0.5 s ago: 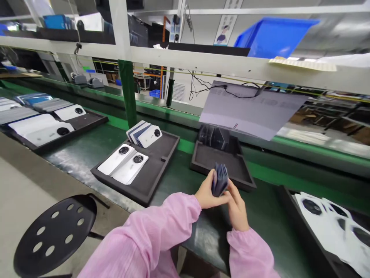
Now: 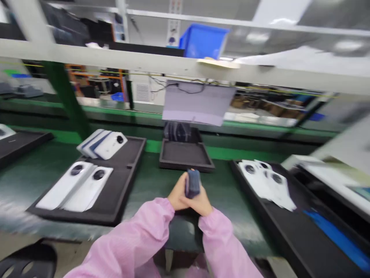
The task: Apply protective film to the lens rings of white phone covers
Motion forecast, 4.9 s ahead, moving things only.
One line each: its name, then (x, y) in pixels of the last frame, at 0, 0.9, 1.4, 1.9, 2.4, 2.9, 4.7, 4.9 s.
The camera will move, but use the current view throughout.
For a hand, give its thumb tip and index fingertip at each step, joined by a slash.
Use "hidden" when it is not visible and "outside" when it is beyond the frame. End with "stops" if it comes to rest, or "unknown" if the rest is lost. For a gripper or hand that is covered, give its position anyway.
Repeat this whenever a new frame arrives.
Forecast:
stack of white phone covers: (193, 184) (181, 165) (182, 173) (184, 167) (186, 170) (181, 167) (185, 175) (181, 178)
white phone cover: hidden (353, 208) (188, 175) hidden hidden hidden hidden hidden
white phone cover: (280, 190) (280, 190) (280, 190) (279, 176) (275, 172) (293, 164) hidden hidden
right hand: (178, 193)/(184, 171) (343, 197)/(345, 196) (190, 177)/(191, 169) (278, 167)/(283, 166) (284, 166)/(287, 167) (281, 163)/(280, 160) (180, 187)/(186, 158) (184, 185)/(188, 155)

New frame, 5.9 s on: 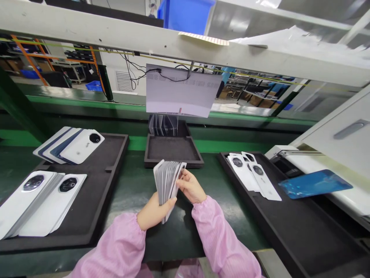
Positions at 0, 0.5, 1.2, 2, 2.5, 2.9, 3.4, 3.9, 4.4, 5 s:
stack of white phone covers: (168, 185) (164, 183) (173, 190) (178, 184) (167, 193) (170, 192) (171, 191) (171, 193) (175, 197) (168, 200)
right hand: (176, 182)/(176, 172) (173, 186)/(171, 173) (176, 187)/(169, 178) (164, 202)/(191, 162) (168, 178)/(167, 149) (172, 172)/(166, 153) (178, 183)/(173, 158) (178, 177)/(176, 170) (179, 182)/(181, 175) (177, 186)/(147, 174)

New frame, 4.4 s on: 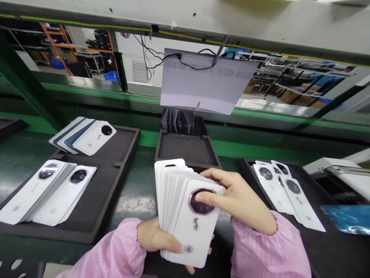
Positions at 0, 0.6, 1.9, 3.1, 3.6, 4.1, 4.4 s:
stack of white phone covers: (188, 214) (180, 217) (182, 197) (197, 203) (199, 207) (197, 219) (197, 228)
left hand: (186, 253)/(210, 234) (168, 252)/(204, 239) (175, 204)/(186, 195) (190, 222)/(198, 215) (192, 221)/(200, 210) (195, 232)/(199, 221) (196, 245)/(201, 237)
right hand: (196, 197)/(197, 186) (195, 207)/(156, 180) (188, 173)/(182, 167) (205, 228)/(218, 165) (206, 226)/(212, 180) (208, 213)/(215, 177) (208, 213)/(216, 180)

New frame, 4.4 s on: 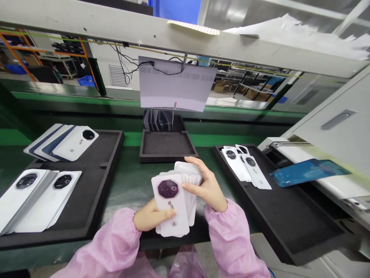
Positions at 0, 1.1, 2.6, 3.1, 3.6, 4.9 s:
stack of white phone covers: (175, 199) (171, 200) (171, 184) (171, 186) (165, 166) (180, 183)
right hand: (181, 185)/(185, 161) (183, 187)/(182, 184) (165, 199)/(175, 167) (179, 177)/(175, 166) (175, 170)/(180, 161) (185, 179)/(181, 167)

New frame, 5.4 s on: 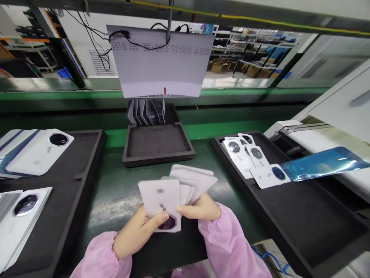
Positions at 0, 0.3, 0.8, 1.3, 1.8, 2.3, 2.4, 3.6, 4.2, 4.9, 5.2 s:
stack of white phone covers: (173, 197) (175, 198) (165, 194) (168, 198) (166, 197) (174, 209) (175, 202) (173, 198) (161, 200) (158, 209) (163, 221)
left hand: (167, 211)/(174, 206) (166, 208)/(170, 202) (166, 202)/(154, 174) (153, 197)/(155, 185) (154, 192)/(158, 178) (159, 204)/(165, 194) (160, 201)/(166, 191) (157, 199)/(160, 188) (159, 203)/(156, 186) (155, 199)/(156, 188) (159, 199)/(163, 192)
right hand: (178, 210)/(167, 185) (173, 207)/(163, 185) (160, 205)/(161, 183) (165, 200)/(167, 186) (168, 181)/(170, 176) (167, 211)/(175, 194) (171, 203)/(177, 191) (175, 197)/(178, 188) (163, 206)/(172, 186) (170, 175)/(171, 182) (170, 174)/(170, 184)

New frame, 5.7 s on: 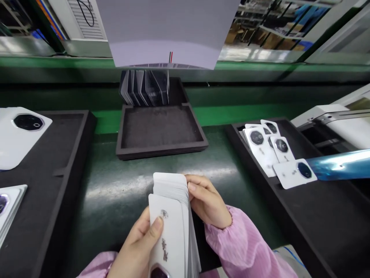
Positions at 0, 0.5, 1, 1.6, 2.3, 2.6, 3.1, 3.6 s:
stack of white phone covers: (172, 228) (167, 229) (138, 205) (153, 201) (135, 199) (44, 269) (118, 219) (122, 214)
left hand: (164, 216)/(168, 198) (162, 213)/(163, 195) (137, 211)/(136, 197) (157, 203)/(151, 191) unknown
right hand: (187, 185)/(175, 185) (184, 179)/(181, 191) (157, 221)/(152, 193) (158, 224)/(156, 193) (176, 208)/(168, 206) (160, 269)/(126, 272) (146, 244)/(144, 241) (156, 224)/(155, 253)

